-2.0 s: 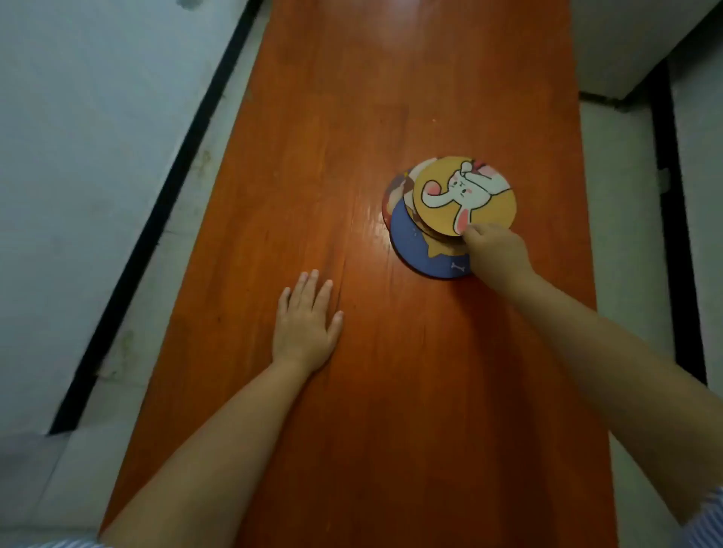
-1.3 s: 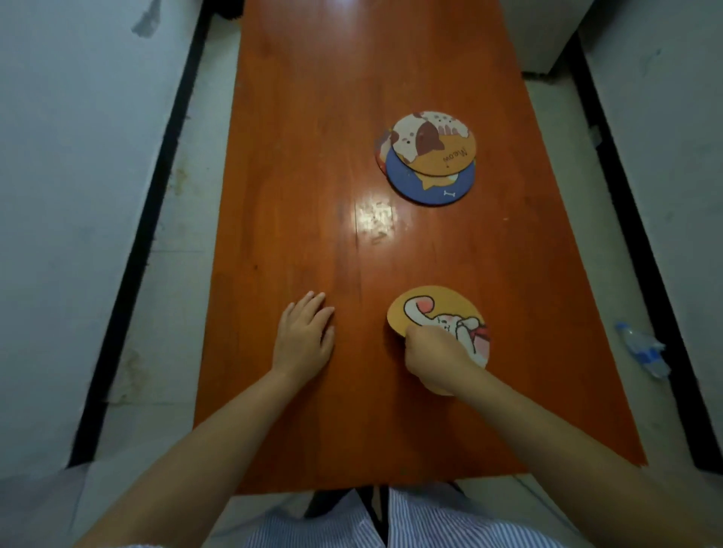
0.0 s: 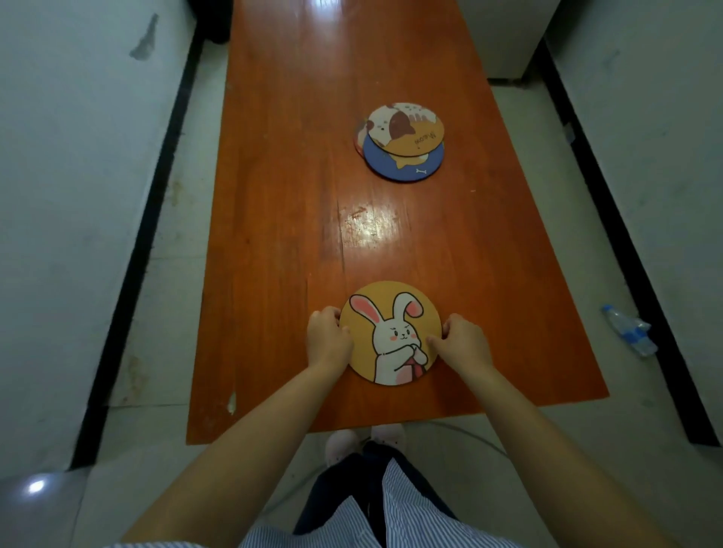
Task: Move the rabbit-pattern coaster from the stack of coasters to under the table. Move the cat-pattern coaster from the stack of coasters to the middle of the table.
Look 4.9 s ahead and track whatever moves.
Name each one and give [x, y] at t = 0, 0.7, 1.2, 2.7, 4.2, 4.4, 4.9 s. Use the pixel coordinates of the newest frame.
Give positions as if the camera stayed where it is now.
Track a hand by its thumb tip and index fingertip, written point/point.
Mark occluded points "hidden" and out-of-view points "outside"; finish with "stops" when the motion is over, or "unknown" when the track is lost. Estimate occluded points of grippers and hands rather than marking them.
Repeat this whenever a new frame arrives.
orange cat coaster: [406, 129] [406, 129] [406, 129] [400, 108] [276, 179] [275, 178] [274, 170]
left hand: [344, 324]/[336, 309] [185, 287]/[188, 278] [188, 240]/[196, 234] [303, 100]/[323, 90] [264, 174]/[272, 160] [263, 165]/[275, 155] [315, 80]/[320, 84]
right hand: [428, 335]/[445, 333] [250, 278]/[261, 245] [241, 264]/[259, 250] [379, 119]/[383, 124] [255, 227]/[265, 217] [267, 209]/[269, 212] [358, 127]/[376, 138]

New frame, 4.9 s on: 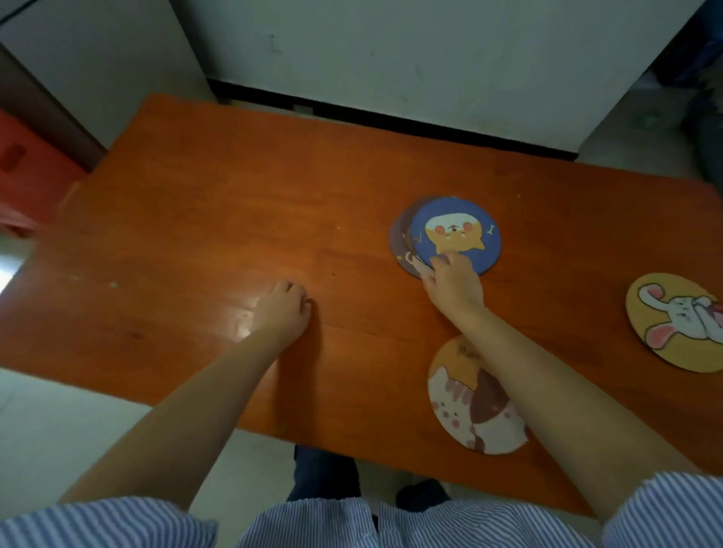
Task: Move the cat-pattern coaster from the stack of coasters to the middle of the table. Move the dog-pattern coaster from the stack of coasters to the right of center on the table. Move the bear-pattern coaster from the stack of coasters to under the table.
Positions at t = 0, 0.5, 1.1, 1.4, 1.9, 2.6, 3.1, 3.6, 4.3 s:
blue dog coaster: [455, 236] [457, 237] [348, 203] [247, 341] [239, 344] [225, 328] [228, 316] stops
left hand: [305, 298]/[300, 294] [273, 272]/[275, 251] [256, 266]/[260, 261] [212, 323]/[207, 317] [200, 335]/[209, 315] [193, 316]/[195, 303] outside outside outside/[1, 53]
right hand: [423, 270]/[434, 258] [417, 245]/[432, 237] [371, 241]/[368, 231] [309, 357]/[301, 347] [290, 337]/[302, 322] [279, 326]/[292, 307] [75, 261]/[86, 254] outside [29, 49]/[44, 50]

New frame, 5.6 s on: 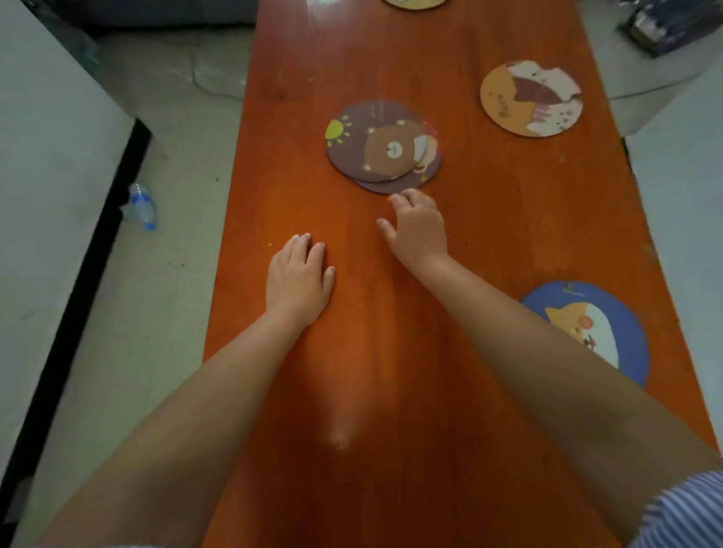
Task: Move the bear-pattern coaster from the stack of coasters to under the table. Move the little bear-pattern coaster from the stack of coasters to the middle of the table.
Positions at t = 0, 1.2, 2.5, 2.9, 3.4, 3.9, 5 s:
brown bear coaster with sun: [376, 141] [411, 285] outside outside stops
purple little bear coaster: [413, 169] [413, 169] [413, 169] [413, 169] [413, 169] [413, 169] [388, 166]
left hand: [329, 265]/[315, 241] [330, 284]/[323, 276] [371, 509]/[365, 481] [371, 515]/[360, 485] [241, 454]/[253, 421] [200, 359]/[223, 332] [369, 91]/[384, 95]
right hand: [381, 218]/[392, 196] [445, 346]/[437, 340] outside outside [320, 446]/[336, 406] [275, 420]/[308, 396] [386, 180]/[395, 204]

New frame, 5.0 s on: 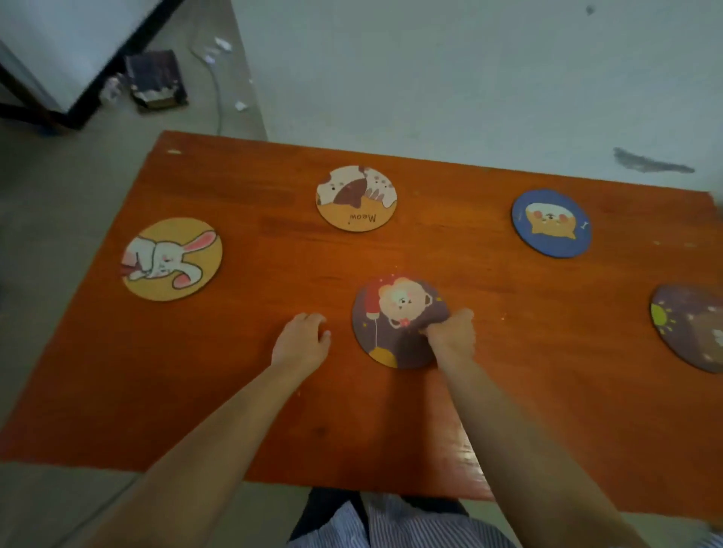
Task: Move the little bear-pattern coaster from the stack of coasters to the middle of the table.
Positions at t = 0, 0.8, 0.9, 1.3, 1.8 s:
purple little bear coaster: [400, 322] [421, 380] [424, 383] [459, 395] [471, 408]
left hand: [326, 326]/[321, 314] [384, 346]/[377, 329] [389, 354]/[381, 342] [407, 379]/[404, 375] [417, 388]/[416, 393]
right hand: [428, 324]/[450, 320] [455, 346]/[474, 338] [454, 377]/[476, 374] [488, 354]/[494, 362] [511, 384]/[502, 380]

